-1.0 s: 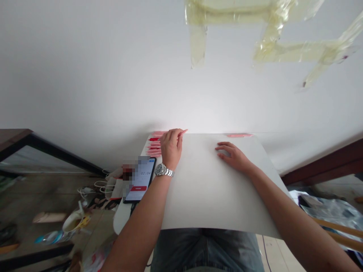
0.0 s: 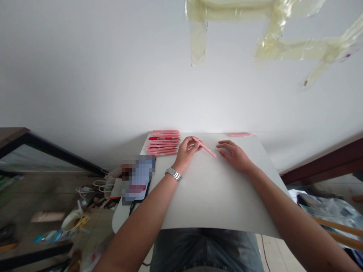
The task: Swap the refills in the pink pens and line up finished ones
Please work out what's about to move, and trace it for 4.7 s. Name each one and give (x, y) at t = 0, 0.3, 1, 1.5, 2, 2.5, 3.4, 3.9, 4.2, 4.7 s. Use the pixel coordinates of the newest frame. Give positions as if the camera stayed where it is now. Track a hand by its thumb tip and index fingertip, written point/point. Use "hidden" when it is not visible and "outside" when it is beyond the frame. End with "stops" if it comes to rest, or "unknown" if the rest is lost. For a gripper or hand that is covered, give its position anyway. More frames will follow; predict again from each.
left hand: (200, 143)/(198, 142) (201, 144)/(199, 144) (204, 145)/(204, 142) (202, 144)/(206, 142) (201, 143)/(206, 142) (201, 142)/(205, 142) (204, 145)/(208, 145) (205, 146)/(207, 145) stops
right hand: (220, 151)/(217, 148) (219, 149)/(216, 144) (217, 151)/(211, 149) (216, 151)/(212, 155) stops

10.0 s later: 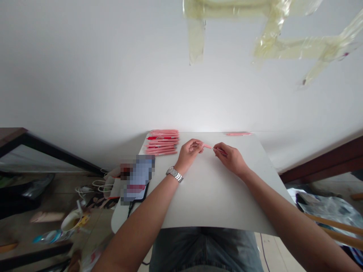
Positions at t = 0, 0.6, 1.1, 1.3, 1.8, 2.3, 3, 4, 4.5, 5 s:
pink pen tip section: (205, 146) (204, 145) (195, 141) (194, 141) (192, 141) (193, 145) (195, 148) (197, 152) stops
left hand: (204, 145)/(203, 145) (202, 143)/(200, 144) (194, 139)/(193, 140) (192, 137)/(191, 140) (197, 140)/(194, 139) (198, 147)/(197, 142) (199, 150)/(198, 146) (197, 144)/(200, 140) (205, 149)/(206, 144) (205, 148)/(206, 148)

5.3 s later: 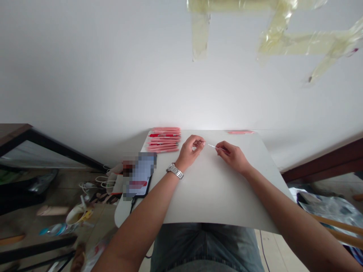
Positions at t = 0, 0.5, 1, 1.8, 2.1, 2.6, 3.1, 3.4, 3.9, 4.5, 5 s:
white pen refill: (212, 146) (214, 145) (214, 145) (214, 145) (214, 145) (214, 144) (212, 146) (211, 147) (210, 147) (206, 142) (198, 142)
left hand: (205, 144)/(204, 143) (198, 140)/(197, 141) (195, 145)/(197, 141) (195, 146)/(197, 142) (193, 142)/(196, 140) (204, 144)/(205, 141) (209, 147)/(209, 144) (211, 149)/(211, 146) (211, 149)/(210, 148) (203, 140)/(201, 141) (196, 136)/(193, 137)

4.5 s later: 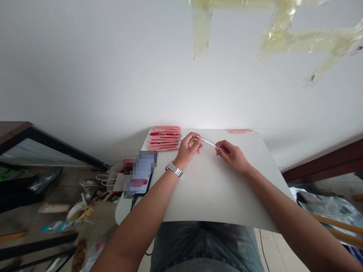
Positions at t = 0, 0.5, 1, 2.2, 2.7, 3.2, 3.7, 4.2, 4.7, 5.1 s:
pink pen (barrel): (223, 150) (222, 149) (222, 149) (223, 148) (223, 148) (223, 148) (224, 148) (218, 149) (215, 147) (213, 146)
white pen refill: (207, 141) (199, 140) (193, 144) (193, 149) (194, 150) stops
left hand: (203, 139)/(201, 140) (197, 135)/(194, 136) (193, 138)/(190, 134) (193, 143)/(193, 142) (193, 143)/(194, 141) (193, 142)/(194, 140) (196, 140)/(196, 136) (209, 151)/(210, 145) (208, 148)/(209, 147) (204, 145)/(206, 144)

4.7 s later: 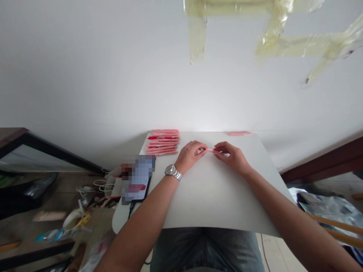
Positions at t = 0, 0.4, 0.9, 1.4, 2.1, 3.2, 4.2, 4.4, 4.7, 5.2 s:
left hand: (206, 151)/(208, 150) (203, 149)/(204, 147) (203, 150)/(204, 148) (193, 143)/(195, 143) (193, 144)/(195, 145) (193, 144)/(195, 147) (200, 150)/(200, 150) (200, 150)/(200, 150) (199, 150)/(199, 150) (195, 145)/(197, 147)

